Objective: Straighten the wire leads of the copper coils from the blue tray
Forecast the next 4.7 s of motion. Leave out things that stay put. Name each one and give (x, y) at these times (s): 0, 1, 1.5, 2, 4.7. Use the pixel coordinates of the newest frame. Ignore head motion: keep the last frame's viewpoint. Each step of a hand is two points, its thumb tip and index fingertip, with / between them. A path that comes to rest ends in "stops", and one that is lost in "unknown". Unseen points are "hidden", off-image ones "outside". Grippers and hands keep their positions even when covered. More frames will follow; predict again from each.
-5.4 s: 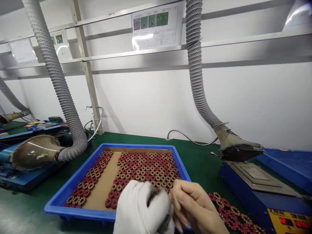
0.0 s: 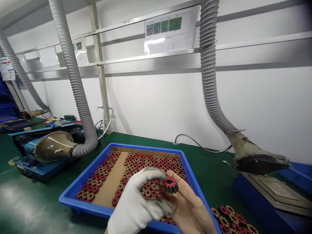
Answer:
red copper-wound coil: (171, 185) (164, 188) (163, 187) (162, 184) hidden
left hand: (162, 200)/(164, 176) (157, 188)/(165, 192) (163, 185)/(162, 184) (161, 199)/(161, 168) unknown
right hand: (175, 181)/(169, 174) (164, 194)/(165, 174) (165, 186)/(163, 179) (166, 181)/(168, 178) unknown

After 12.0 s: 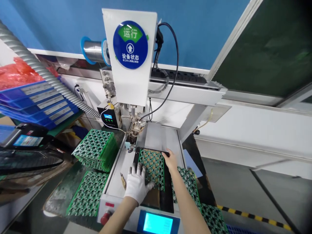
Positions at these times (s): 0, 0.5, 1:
left hand: (151, 180)/(144, 166) (130, 202)/(131, 206) (127, 216)/(126, 221)
right hand: (164, 149)/(165, 148) (144, 164)/(144, 155) (140, 166)/(140, 155)

